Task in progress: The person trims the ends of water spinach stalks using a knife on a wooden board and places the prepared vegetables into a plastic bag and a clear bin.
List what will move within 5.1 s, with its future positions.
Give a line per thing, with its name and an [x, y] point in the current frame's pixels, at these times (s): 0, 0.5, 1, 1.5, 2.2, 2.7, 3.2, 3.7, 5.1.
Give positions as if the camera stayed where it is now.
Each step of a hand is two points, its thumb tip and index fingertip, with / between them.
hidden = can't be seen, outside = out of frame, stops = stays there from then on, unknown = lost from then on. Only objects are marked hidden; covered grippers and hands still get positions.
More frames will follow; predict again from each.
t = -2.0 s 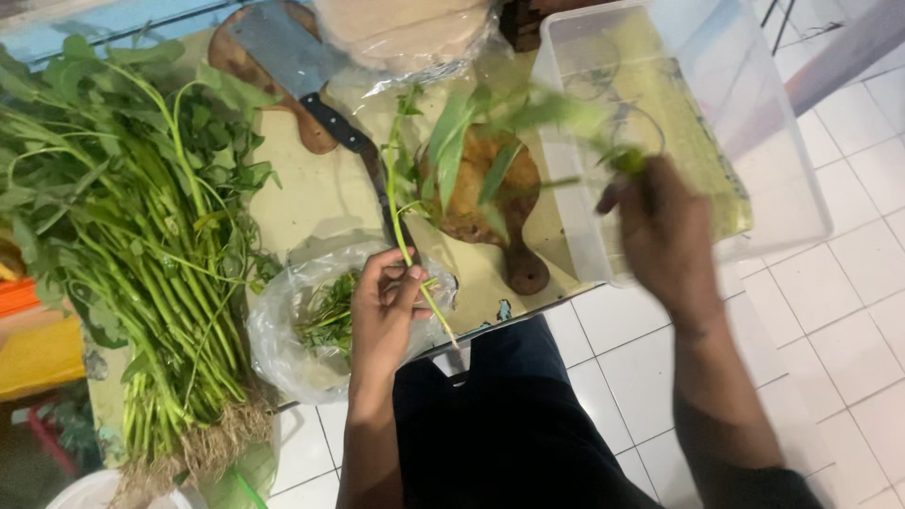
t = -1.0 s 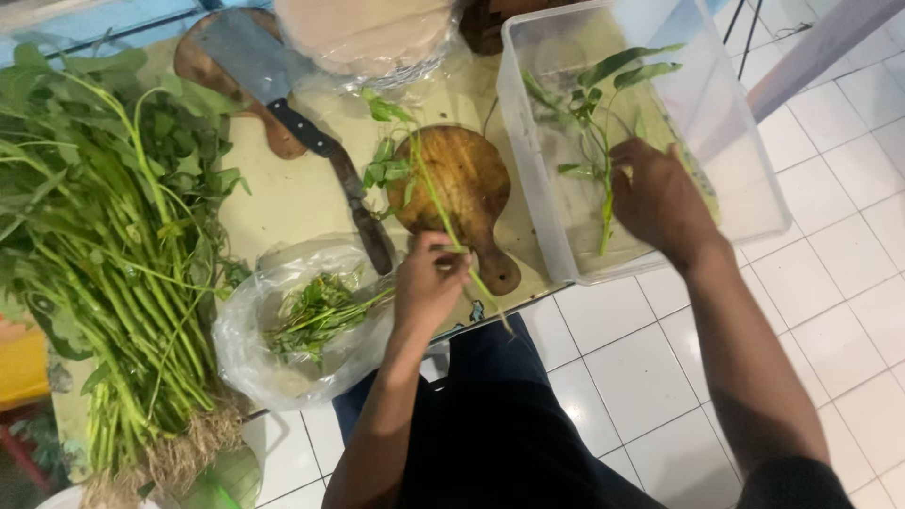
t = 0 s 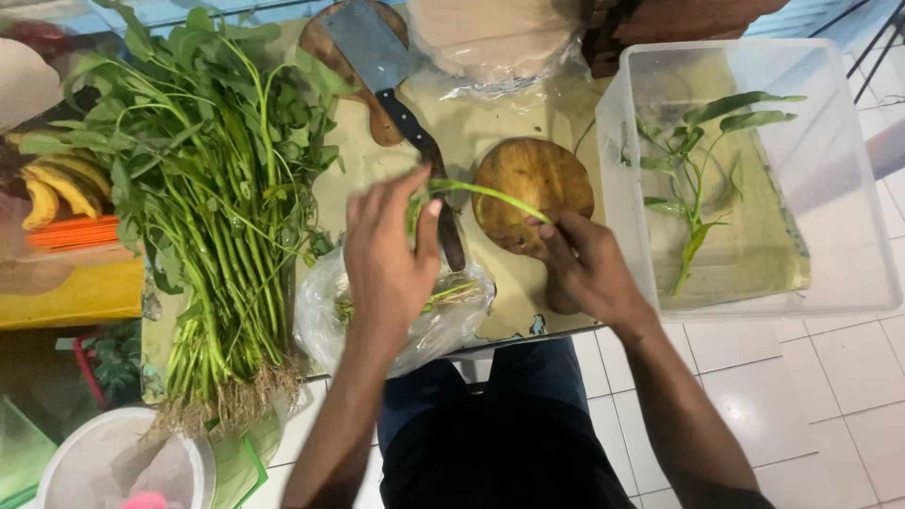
water spinach stalk with leafy tip: [467, 187] [411, 143] [359, 142] [456, 181] [484, 214] stops
dark narrow knife with wooden handle: [444, 209] [444, 209] [435, 193] [545, 238] [535, 226] [518, 216] [520, 221] [533, 227] [531, 209]
left hand: [434, 200]/[422, 167] [393, 150]/[387, 141] [344, 151]/[357, 129] [462, 185]/[467, 171] [488, 209]/[492, 203] [486, 216]/[490, 205] [487, 213]/[491, 204] [505, 204]/[497, 204] [500, 212]/[497, 204]
right hand: [544, 230]/[536, 225] [528, 205]/[529, 181] [443, 235]/[454, 208] [558, 282]/[567, 257] [545, 269]/[551, 238] [531, 268]/[531, 223] [534, 272]/[537, 234] [548, 265]/[557, 245] [543, 247]/[544, 208]

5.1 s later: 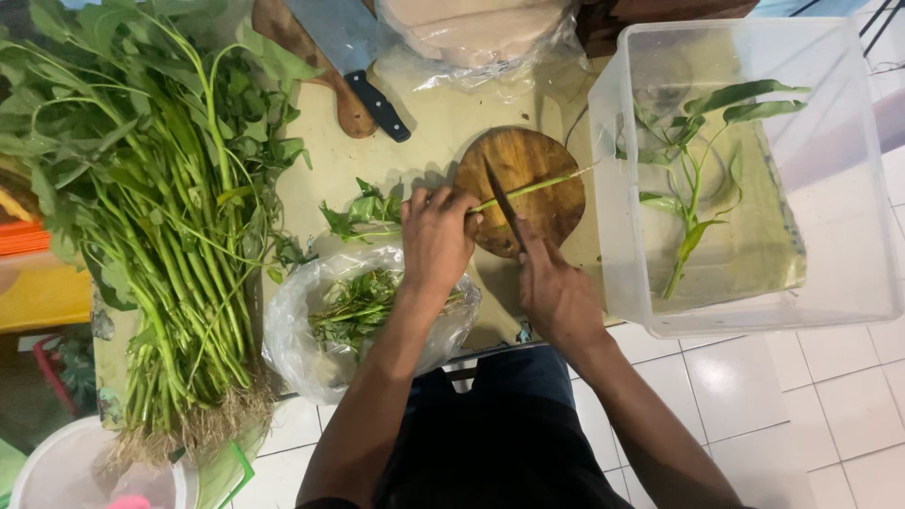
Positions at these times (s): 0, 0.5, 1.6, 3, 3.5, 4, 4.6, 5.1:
water spinach stalk with leafy tip: [460, 212] [452, 216] [403, 230] [403, 230] [395, 215] [458, 173] [330, 251] [303, 263]
dark narrow knife with wooden handle: [512, 219] [489, 221] [547, 198] [520, 207] stops
left hand: [478, 218]/[474, 209] [471, 215]/[472, 211] [382, 234]/[377, 227] [281, 312]/[281, 294] [308, 318]/[270, 297] [470, 222]/[461, 222] [310, 264]/[320, 249] [306, 291]/[309, 281]
right hand: [525, 259]/[526, 215] [515, 274]/[503, 218] [540, 254]/[550, 201] [459, 291]/[467, 278] [454, 226]/[452, 216] [483, 253]/[479, 245] [430, 301]/[431, 290] [359, 330]/[354, 310]

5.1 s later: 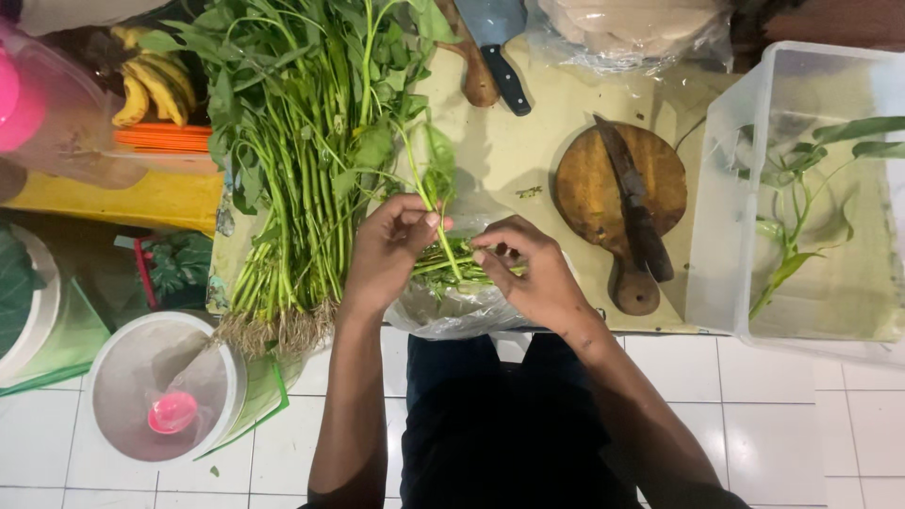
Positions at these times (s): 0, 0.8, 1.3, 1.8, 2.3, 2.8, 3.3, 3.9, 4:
leafy water spinach stalk: [796, 209] [796, 209] [796, 209] [796, 209] [796, 209] [752, 172] stops
water spinach stalk with leafy tip: [426, 198] [455, 167] [607, 128] [811, 218] [801, 220] [744, 199] [757, 211] stops
left hand: [437, 216]/[438, 209] [465, 206]/[457, 204] [517, 167]/[518, 155] [592, 254]/[600, 242] [709, 280]/[690, 246] [741, 293]/[728, 239] [493, 260]/[478, 270] [336, 203]/[338, 195] [327, 196]/[327, 193]
right hand: [477, 259]/[475, 242] [492, 229]/[483, 225] [681, 218]/[665, 214] [794, 275]/[786, 269] [756, 248]/[782, 256] [729, 258]/[760, 243] [628, 212]/[651, 195] [462, 273]/[466, 256] [467, 272]/[470, 257]

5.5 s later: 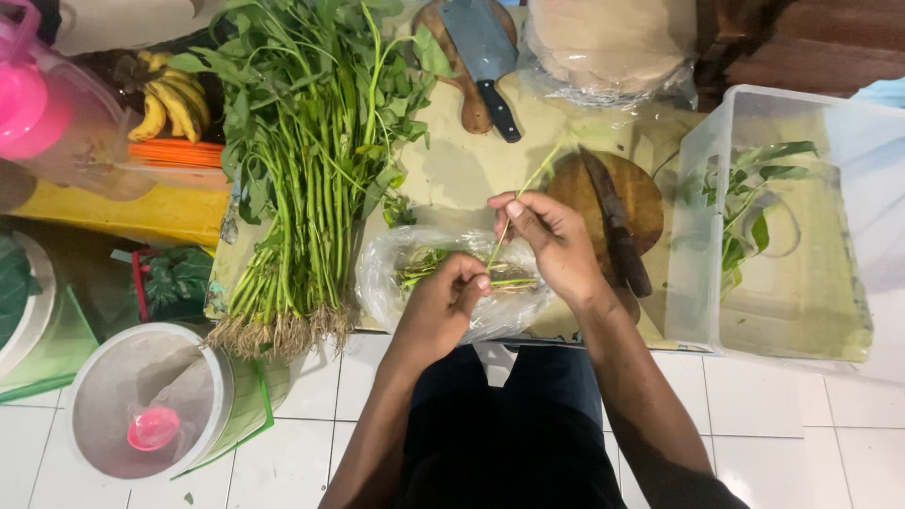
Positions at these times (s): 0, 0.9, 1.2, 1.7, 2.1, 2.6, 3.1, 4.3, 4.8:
thin bare green stem: [512, 212] [445, 267] [427, 279] hidden hidden hidden hidden hidden hidden
thin curved water spinach stem: hidden hidden hidden hidden [343, 84] [418, 171] [440, 180] [491, 210] [484, 216]
left hand: [487, 281]/[483, 278] [422, 262]/[419, 252] [393, 275]/[381, 258] [349, 191]/[360, 174] [342, 86]/[338, 79] [401, 151]/[401, 149] [434, 187]/[442, 178] [468, 183]/[467, 179] [438, 204]/[437, 192]
right hand: [510, 207]/[491, 205] [474, 282]/[471, 274] [477, 282]/[465, 264] [459, 282]/[460, 262] [459, 250]/[459, 229] [439, 254]/[434, 231] [487, 248]/[480, 244] [549, 272]/[540, 283] [554, 252]/[557, 251]

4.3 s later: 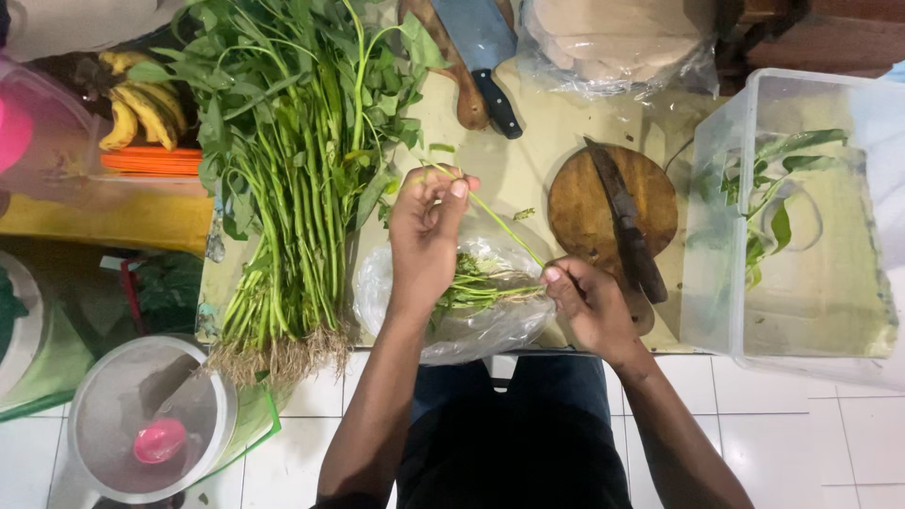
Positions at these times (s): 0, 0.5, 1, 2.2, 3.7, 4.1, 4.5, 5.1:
thin curved water spinach stem: [488, 212] [480, 219] [513, 252] [483, 276] hidden hidden hidden hidden
thick branching water spinach stalks: hidden hidden hidden hidden [295, 204] [274, 213] [333, 195] [358, 7]
left hand: [462, 187]/[461, 182] [430, 213]/[428, 199] [495, 261]/[501, 250] [468, 281]/[473, 265] [276, 197]/[272, 196] [261, 191]/[265, 191] [339, 200]/[329, 192] [328, 192]/[305, 181]
right hand: [552, 274]/[543, 285] [557, 252]/[560, 250] [533, 269]/[532, 254] [516, 268]/[527, 222] [305, 243]/[324, 255] [328, 223]/[330, 223] [337, 258]/[340, 216] [440, 36]/[427, 28]

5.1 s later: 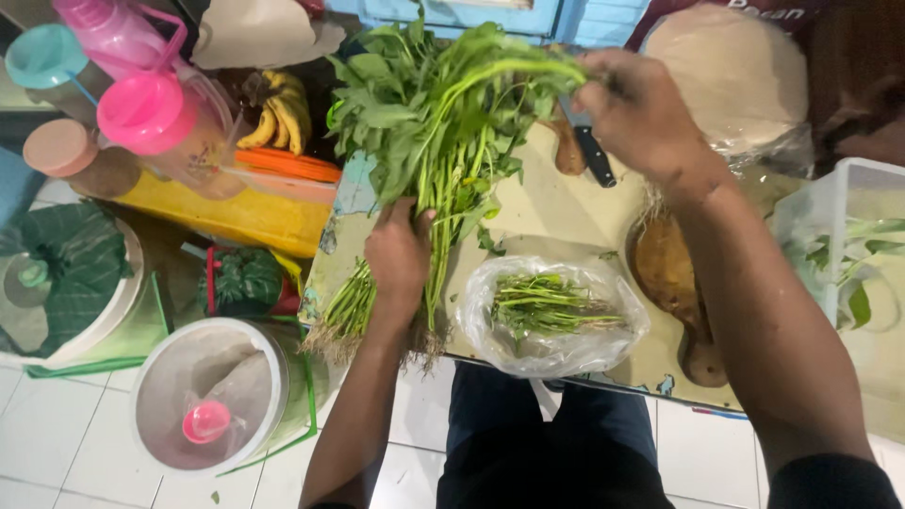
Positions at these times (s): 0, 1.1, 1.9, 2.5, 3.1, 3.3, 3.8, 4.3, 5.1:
thick branching water spinach stalks: [516, 68] [639, 160] [634, 182] [656, 174] [662, 178] [657, 177] [644, 175] [627, 184] [628, 189]
left hand: [430, 212]/[412, 199] [629, 131]/[634, 140] [606, 215]/[597, 199] [614, 260]/[608, 239] [608, 263]/[606, 254] [601, 276]/[601, 271] [528, 321]/[530, 286] [544, 297]/[531, 295] [594, 252]/[598, 258]
right hand: [579, 98]/[566, 91] [654, 274]/[675, 242] [645, 267]/[650, 254] [631, 264]/[648, 250] [635, 262]/[650, 252] [637, 254]/[651, 247] [637, 254]/[641, 243] [624, 266]/[629, 255] [637, 267]/[635, 255]

